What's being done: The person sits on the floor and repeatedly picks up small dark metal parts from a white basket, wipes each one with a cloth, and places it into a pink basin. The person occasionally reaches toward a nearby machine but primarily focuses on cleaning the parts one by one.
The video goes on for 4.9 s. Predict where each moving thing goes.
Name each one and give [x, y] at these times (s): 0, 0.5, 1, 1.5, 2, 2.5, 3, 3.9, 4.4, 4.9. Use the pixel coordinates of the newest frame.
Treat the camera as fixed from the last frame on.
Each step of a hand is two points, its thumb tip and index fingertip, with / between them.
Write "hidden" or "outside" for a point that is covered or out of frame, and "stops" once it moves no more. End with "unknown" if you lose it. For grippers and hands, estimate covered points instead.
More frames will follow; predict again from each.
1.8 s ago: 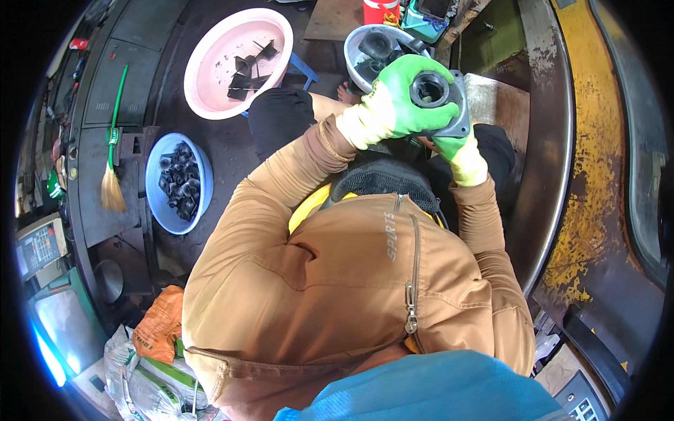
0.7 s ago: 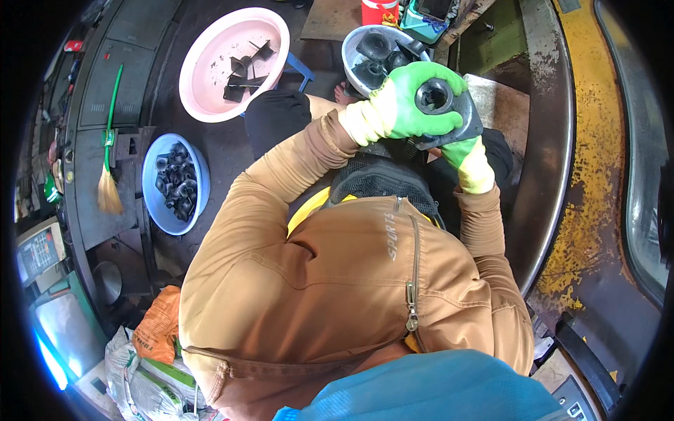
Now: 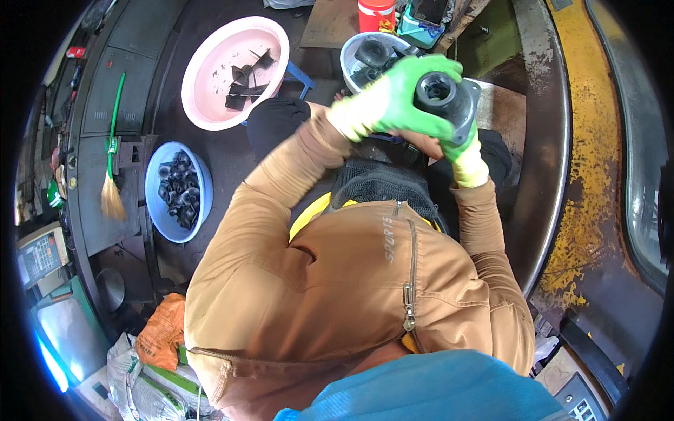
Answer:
black plastic horn with square flange: [443, 102] [440, 119] [406, 108] [368, 55] [252, 81] hidden hidden hidden hidden hidden
dark-handled trimming knife: hidden hidden hidden [376, 90] [436, 134] [394, 87] [387, 53] [429, 42] [292, 18] outside
left hand: [443, 125]/[460, 83] [449, 139]/[459, 106] [366, 64]/[401, 60] [359, 44]/[364, 32] [272, 90]/[255, 73] [246, 112]/[247, 97] [403, 70]/[414, 64] [442, 61]/[451, 61] [311, 21]/[315, 25] [341, 7]/[342, 11]
right hand: [420, 118]/[429, 85] [421, 136]/[425, 99] [404, 111]/[388, 102] [371, 67]/[367, 73] [428, 109]/[427, 120] [385, 90]/[385, 79] unknown

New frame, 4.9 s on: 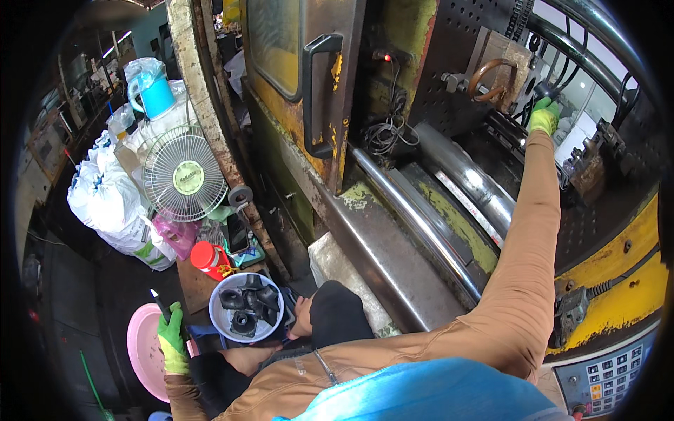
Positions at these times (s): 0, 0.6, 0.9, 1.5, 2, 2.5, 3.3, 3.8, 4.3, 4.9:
dark-handled trimming knife: [163, 309] [219, 265] [153, 360] [160, 345] [215, 349] [257, 343] stops
yellow sliding machine door with window: [286, 58] [286, 58] [283, 74] [295, 73] [266, 153] [406, 141] stops
black plastic horn with square flange: [546, 93] [257, 246] [163, 347] [177, 342] [172, 333] stops
left hand: [178, 308]/[182, 307] [243, 286]/[240, 264] [170, 359]/[168, 355] [171, 345]/[173, 342] [199, 336]/[214, 334] [255, 337]/[268, 338] [261, 343]/[265, 345] [265, 346]/[271, 348] stops
right hand: [544, 94]/[545, 101] [291, 256]/[262, 253] [311, 95]/[343, 80] [351, 108]/[357, 102] [321, 192]/[341, 166] [418, 172]/[424, 147] [465, 233]/[523, 215] [478, 206]/[496, 188] [475, 206]/[487, 192] [474, 207]/[487, 193]

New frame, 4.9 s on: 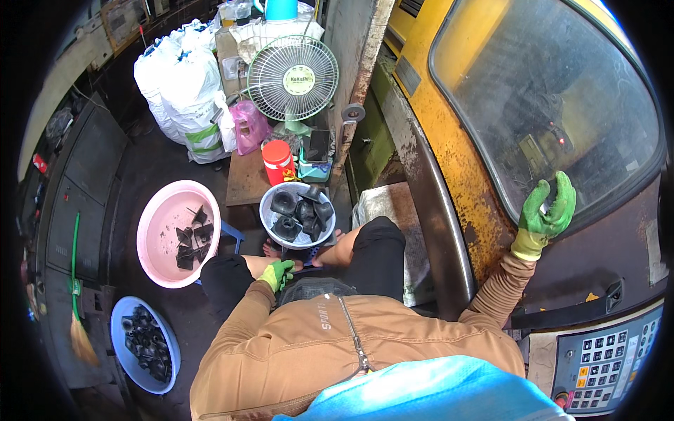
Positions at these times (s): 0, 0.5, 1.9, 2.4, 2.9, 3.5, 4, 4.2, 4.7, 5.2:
dark-handled trimming knife: [282, 257] [283, 257] [358, 230] [354, 237] hidden hidden hidden hidden hidden hidden
black plastic horn with square flange: hidden hidden [311, 203] [309, 206] [326, 223] [332, 219] [340, 245] [334, 238] [337, 226] [339, 254]
left hand: [291, 260]/[297, 265] [290, 264]/[291, 269] [332, 219]/[331, 200] [318, 218]/[308, 195] [338, 225]/[323, 205] [344, 221]/[330, 203] [344, 259]/[354, 239] [328, 252]/[347, 222] [346, 235]/[339, 211] [342, 273]/[355, 250]
right hand: [549, 181]/[559, 173] [548, 181]/[560, 173] [364, 224]/[349, 226] [356, 228]/[346, 228] [322, 225]/[320, 208] [323, 221]/[325, 202] [341, 254]/[330, 238] [333, 253]/[324, 226] [323, 238]/[325, 212] [349, 246]/[335, 239]

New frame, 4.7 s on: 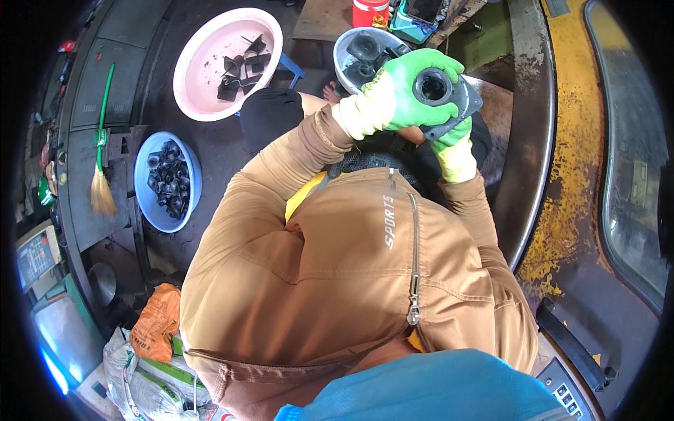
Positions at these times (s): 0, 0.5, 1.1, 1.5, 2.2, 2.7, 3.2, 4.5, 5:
dark-handled trimming knife: hidden hidden hidden hidden [393, 62] [428, 112] [435, 110] [418, 115] hidden
black plastic horn with square flange: [440, 97] [433, 132] [441, 98] [434, 127] [287, 35] [228, 166] hidden hidden hidden
black plastic horn with square flange: hidden hidden hidden hidden hidden hidden hidden [398, 73] [422, 101]
left hand: [447, 112]/[451, 80] [427, 156]/[454, 137] [452, 112]/[453, 77] [431, 145]/[454, 124] [319, 40]/[300, 16] [233, 167]/[226, 167] [174, 120]/[175, 109] [411, 81]/[403, 51] [438, 112]/[430, 77]
right hand: [413, 101]/[425, 74] [437, 125]/[423, 109] [431, 92]/[430, 66] [415, 157]/[409, 109] [395, 74]/[397, 74] [419, 94]/[421, 102] [436, 86]/[424, 90] [418, 84]/[404, 72] [396, 101]/[403, 77]

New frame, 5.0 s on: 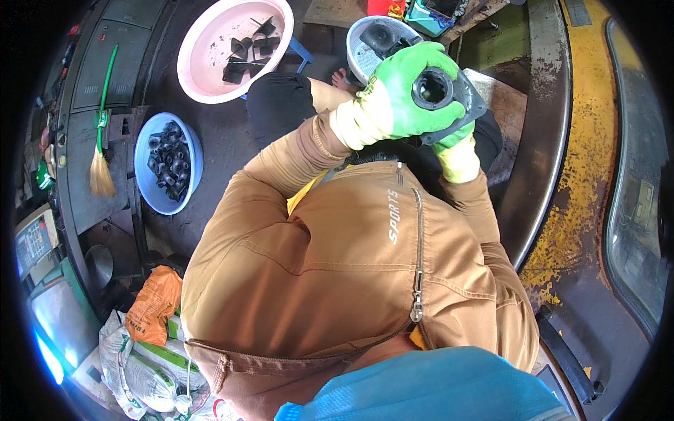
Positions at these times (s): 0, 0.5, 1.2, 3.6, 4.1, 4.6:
black plastic horn with square flange: [442, 99] [432, 134] [447, 105] [217, 141] hidden hidden
left hand: [458, 112]/[453, 75] [430, 151]/[463, 134] [456, 119]/[465, 87] [219, 139]/[212, 132] [245, 53]/[254, 40] [406, 71]/[401, 66]
right hand: [413, 96]/[423, 71] [433, 122]/[410, 101] [427, 114]/[432, 82] [429, 87]/[429, 96] [453, 88]/[440, 89] [459, 95]/[445, 92]

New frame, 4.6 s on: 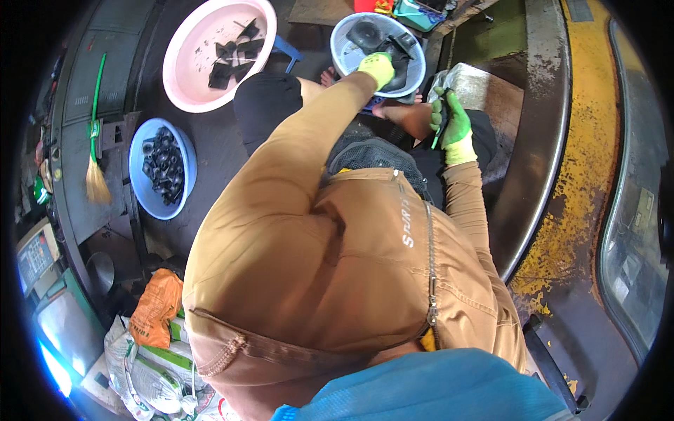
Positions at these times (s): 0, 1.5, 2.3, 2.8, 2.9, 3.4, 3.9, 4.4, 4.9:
black plastic horn with square flange: [392, 72] [419, 143] [427, 114] [419, 135] [416, 138] [424, 99] [421, 108] [410, 152] [434, 93]
left hand: [395, 70]/[390, 64] [426, 162]/[447, 134] [434, 133]/[446, 100] [416, 163]/[444, 141] [407, 167]/[440, 146] [438, 119]/[444, 81] [428, 129]/[444, 96] [406, 175]/[440, 155] [452, 117]/[457, 70]
right hand: [451, 95]/[436, 92] [406, 141]/[399, 108] [405, 119]/[411, 83] [407, 142]/[399, 106] [399, 137]/[392, 102] [406, 89]/[408, 63] [394, 122]/[402, 83] [407, 146]/[396, 110] [393, 107]/[421, 58]

